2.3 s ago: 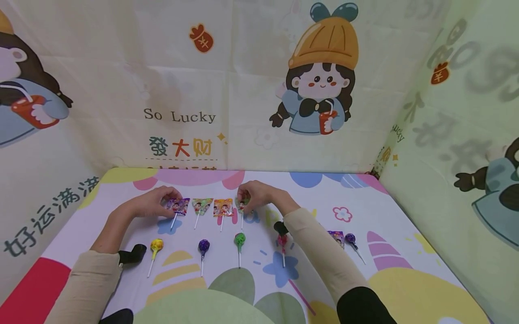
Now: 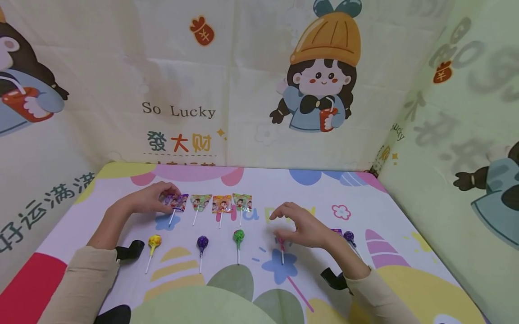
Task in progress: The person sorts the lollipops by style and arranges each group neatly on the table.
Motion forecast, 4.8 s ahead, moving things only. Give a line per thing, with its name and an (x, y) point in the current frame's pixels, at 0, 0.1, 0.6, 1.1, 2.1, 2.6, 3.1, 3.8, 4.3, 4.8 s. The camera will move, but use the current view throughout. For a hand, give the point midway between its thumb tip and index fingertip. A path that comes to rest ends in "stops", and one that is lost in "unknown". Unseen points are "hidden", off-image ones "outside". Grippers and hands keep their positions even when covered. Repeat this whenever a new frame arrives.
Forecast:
right hand: (273, 229) (275, 230) (286, 231) (300, 234) (330, 242) (332, 244) stops

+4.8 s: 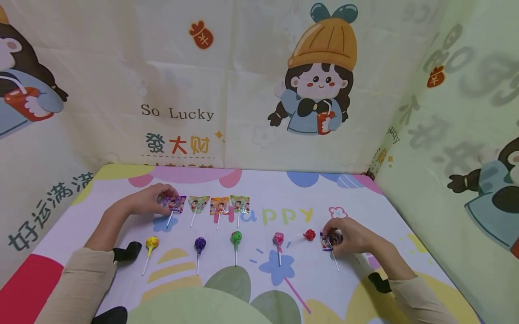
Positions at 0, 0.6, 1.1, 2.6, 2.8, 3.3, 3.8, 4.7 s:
purple flat-packet lollipop: (328, 240) (329, 242) (330, 242) (317, 215) (310, 212) (295, 206) (281, 204) (264, 202)
right hand: (331, 246) (331, 250) (331, 251) (316, 223) (309, 220) (294, 214) (278, 211) (260, 208)

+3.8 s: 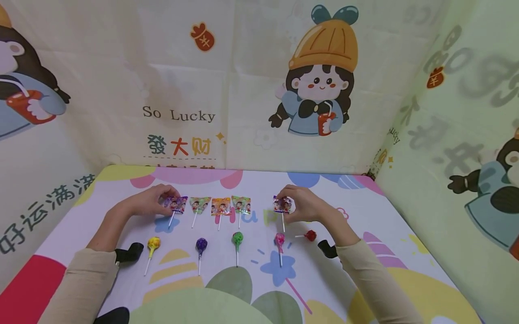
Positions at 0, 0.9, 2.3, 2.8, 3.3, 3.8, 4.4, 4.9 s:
purple flat-packet lollipop: (282, 205) (265, 203) (262, 208) stops
left hand: (174, 208) (173, 208) (174, 209) (174, 209) (172, 212) (163, 237) (154, 247) (156, 251)
right hand: (279, 211) (261, 209) (262, 212) (263, 225) (256, 246) (241, 260) (212, 256) (199, 248)

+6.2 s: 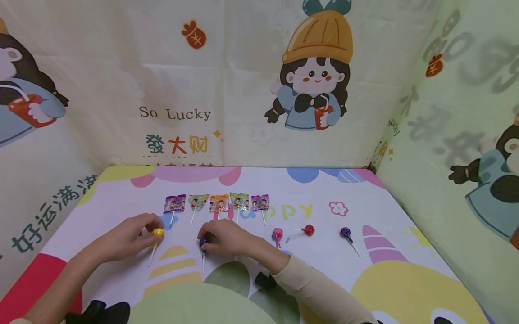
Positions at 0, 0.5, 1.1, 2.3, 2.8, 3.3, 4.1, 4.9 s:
yellow round lollipop: (158, 234) (168, 231) stops
purple round lollipop: (204, 242) (206, 243) (206, 242) (186, 229) (183, 232) stops
right hand: (198, 247) (200, 247) (201, 247) (180, 232) (177, 235) (176, 233) (188, 229) (221, 230)

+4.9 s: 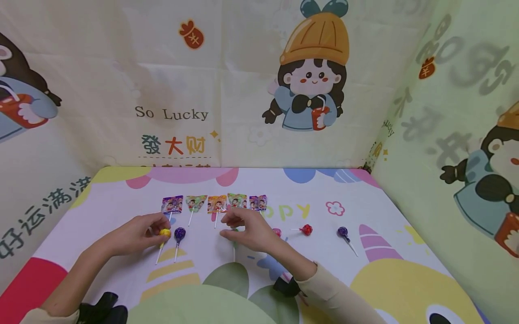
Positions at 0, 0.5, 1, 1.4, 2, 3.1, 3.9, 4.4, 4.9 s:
green round lollipop: (234, 230) (234, 230) (234, 234) (234, 234) (235, 235) (216, 226) (198, 228) (197, 231) (197, 233)
right hand: (220, 231) (227, 235) (228, 238) (229, 239) (231, 240) (213, 231) (194, 232) (192, 236) (192, 236)

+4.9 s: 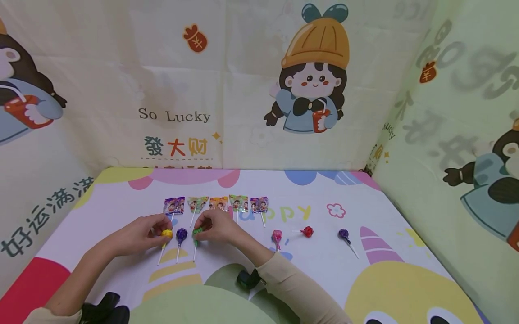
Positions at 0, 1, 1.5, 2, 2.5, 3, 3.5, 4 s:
right hand: (193, 237) (218, 236) (236, 236) (254, 231) (268, 225) (275, 230) (273, 236) (273, 239)

